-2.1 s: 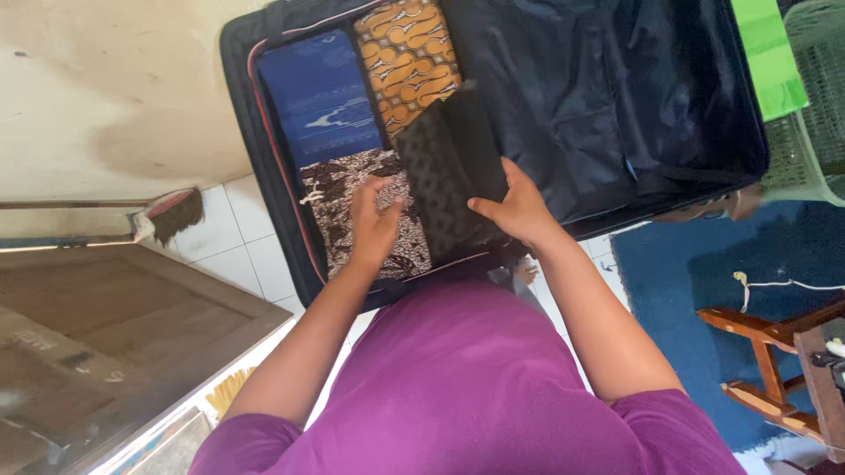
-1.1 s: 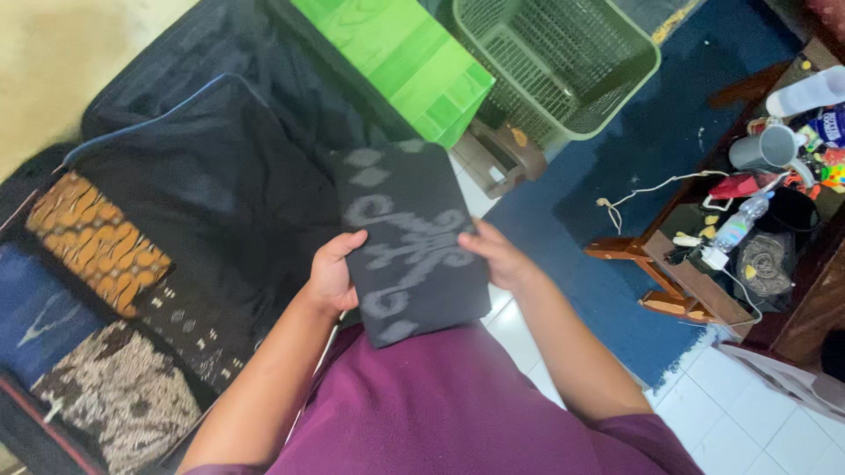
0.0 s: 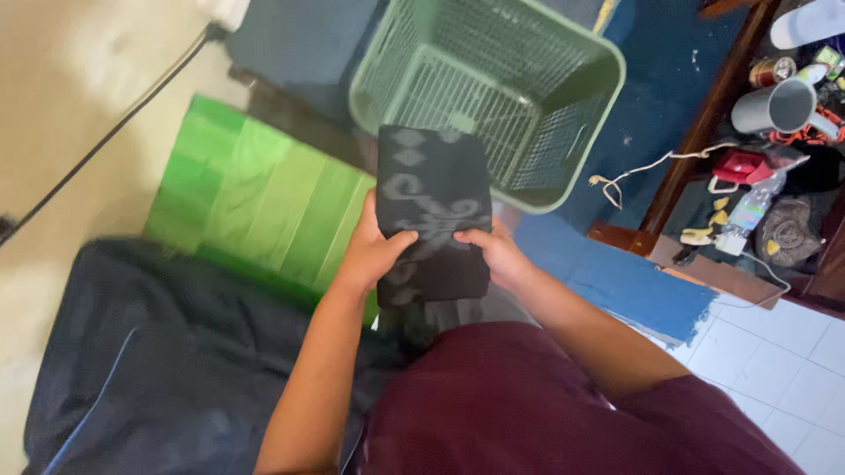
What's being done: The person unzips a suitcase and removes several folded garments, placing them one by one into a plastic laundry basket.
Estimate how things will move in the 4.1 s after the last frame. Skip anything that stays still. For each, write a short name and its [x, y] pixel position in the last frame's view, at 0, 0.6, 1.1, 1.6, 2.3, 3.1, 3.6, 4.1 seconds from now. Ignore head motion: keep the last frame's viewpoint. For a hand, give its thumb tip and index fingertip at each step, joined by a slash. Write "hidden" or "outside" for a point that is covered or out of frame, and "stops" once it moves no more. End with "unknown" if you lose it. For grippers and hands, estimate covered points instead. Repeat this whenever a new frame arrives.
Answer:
black folded cloth with gray scroll motif: [433, 215] [537, 115] [529, 138] [540, 140] [540, 140] hidden hidden hidden
left hand: [412, 232]/[394, 181] [515, 123]/[505, 94] [506, 159]/[501, 131] [505, 154]/[505, 141] [365, 413]/[360, 382] outside outside outside
right hand: [460, 237]/[454, 209] [537, 140]/[561, 131] [537, 167]/[565, 148] [527, 168]/[534, 161] [396, 284]/[388, 253] [385, 411]/[356, 392] outside outside

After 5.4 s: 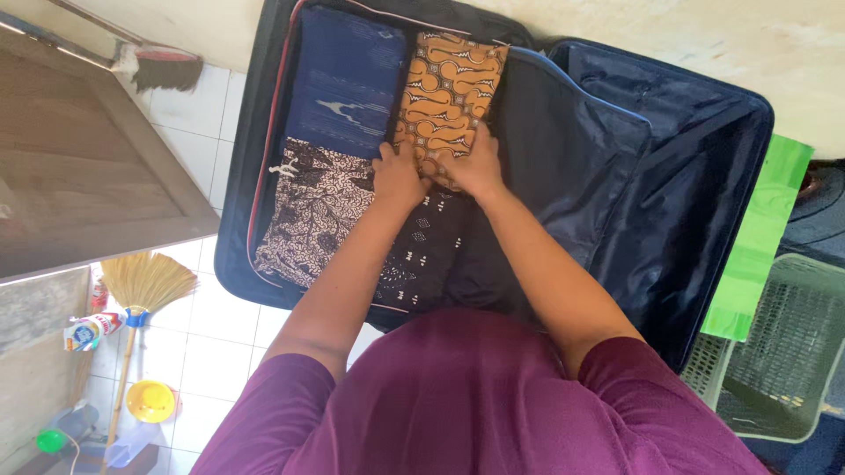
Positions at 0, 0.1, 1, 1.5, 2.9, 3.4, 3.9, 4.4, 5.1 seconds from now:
orange batik folded cloth: [449, 108] [450, 104] [443, 210] [510, 247] outside [836, 362] [804, 373] [701, 347] [744, 362]
left hand: [429, 185]/[406, 146] [428, 182]/[410, 143] [425, 197]/[433, 183] [475, 245]/[471, 206] [761, 323]/[748, 336] [759, 336]/[746, 331] [739, 346]/[736, 322] [665, 337]/[678, 322] [674, 336]/[688, 330]
right hand: [438, 155]/[474, 119] [431, 167]/[480, 119] [465, 245]/[480, 199] [535, 263]/[510, 243] [825, 379]/outside [794, 359]/[771, 335] [783, 375]/[780, 378] [667, 349]/[680, 367] [670, 341]/[672, 337]

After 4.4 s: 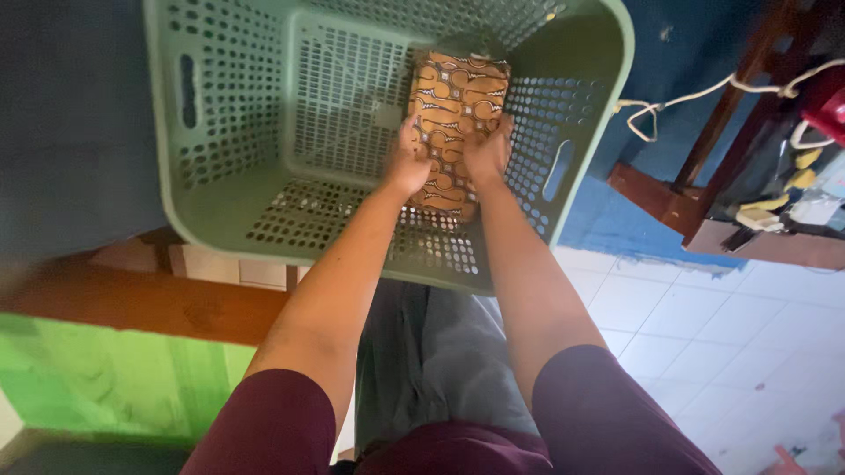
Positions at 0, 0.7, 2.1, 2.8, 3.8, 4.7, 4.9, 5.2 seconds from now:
orange batik folded cloth: [454, 132] [467, 79] stops
left hand: [432, 162]/[414, 113] [419, 182]/[418, 140] outside outside outside outside outside outside
right hand: [469, 128]/[511, 110] [426, 192]/[427, 169] outside outside outside outside outside outside

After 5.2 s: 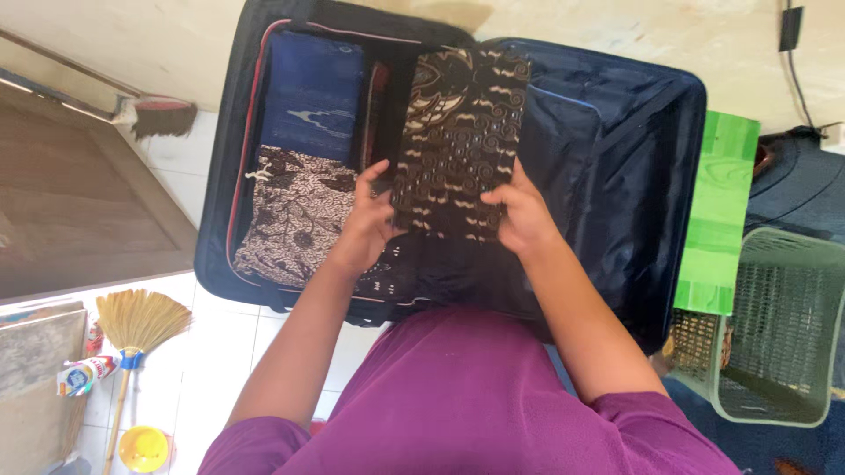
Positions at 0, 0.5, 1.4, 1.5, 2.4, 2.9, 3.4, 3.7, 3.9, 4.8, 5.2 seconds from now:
dark brown batik folded cloth: [461, 142] [582, 234] [754, 328] [743, 305] [693, 284] [745, 319] [784, 370] [732, 373] [695, 372] [683, 361] [727, 359]
left hand: [392, 212]/[386, 167] [576, 255]/[569, 218] [746, 291]/[793, 268] [739, 274]/[763, 220] [686, 255]/[683, 247] [713, 303]/[719, 295] [739, 349]/[749, 330] [706, 352]/[716, 340] [676, 348]/[686, 342] [657, 348]/[669, 343] [736, 376]/[738, 375]
right hand: [489, 200]/[483, 145] [627, 263]/[617, 227] outside/[800, 336] [830, 348]/[776, 327] [744, 306]/[734, 281] [769, 343]/[769, 325] [791, 391]/[800, 390] [730, 390]/[735, 397] [688, 386]/[691, 395] [658, 377]/[681, 390] [714, 377]/[718, 372]

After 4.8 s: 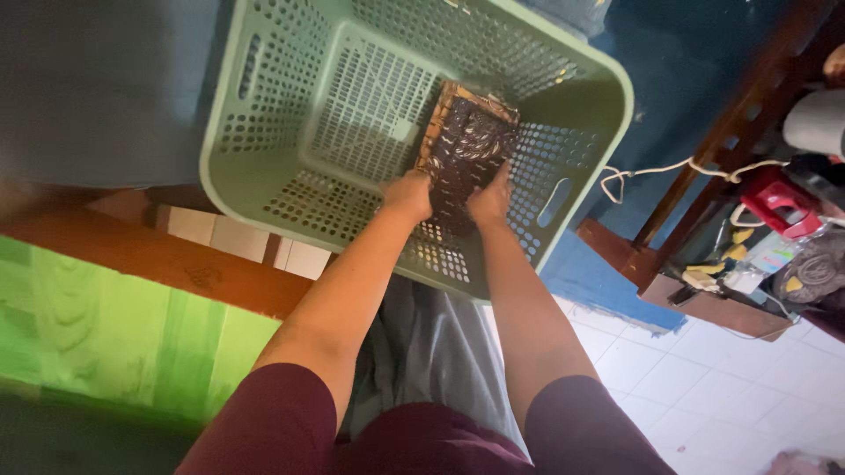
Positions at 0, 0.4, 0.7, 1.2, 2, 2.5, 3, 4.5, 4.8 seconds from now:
dark brown batik folded cloth: [466, 161] [423, 214] stops
left hand: [425, 203]/[427, 176] [425, 320]/[429, 305] outside outside outside outside outside outside outside
right hand: [478, 188]/[512, 162] [441, 282]/[443, 261] [409, 437]/[407, 401] outside outside outside outside outside outside

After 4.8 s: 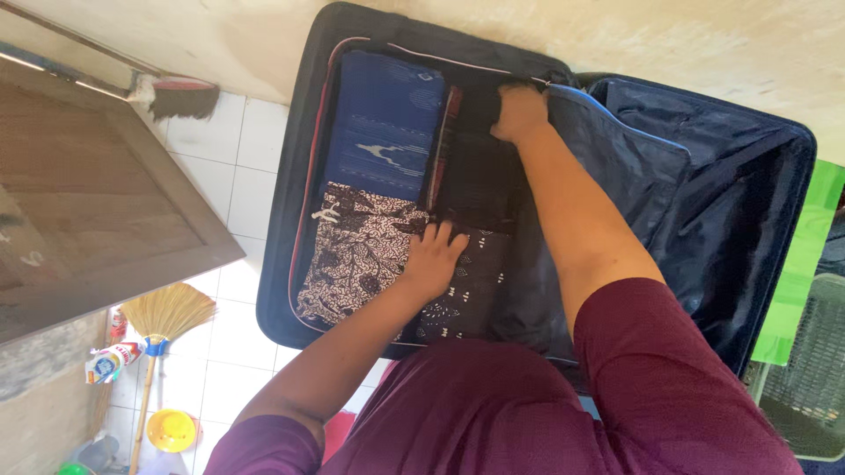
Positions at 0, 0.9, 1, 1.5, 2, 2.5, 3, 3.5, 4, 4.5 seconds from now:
black folded cloth with diamond band: [482, 148] [512, 203] [538, 212] [535, 254] [675, 380] [798, 465] outside outside outside [780, 377]
left hand: [447, 260]/[462, 238] [448, 266]/[455, 233] [447, 264]/[454, 233] [499, 256]/[506, 236] [644, 354]/[612, 274] outside/[772, 386] outside/[820, 393] [830, 438]/outside [839, 388]/outside [759, 361]/[767, 340]
right hand: [495, 130]/[502, 91] [546, 228]/[558, 203] [572, 234]/[584, 209] [552, 314]/[570, 279] [686, 434]/[660, 368] outside/[779, 448] outside outside outside [796, 393]/[832, 394]

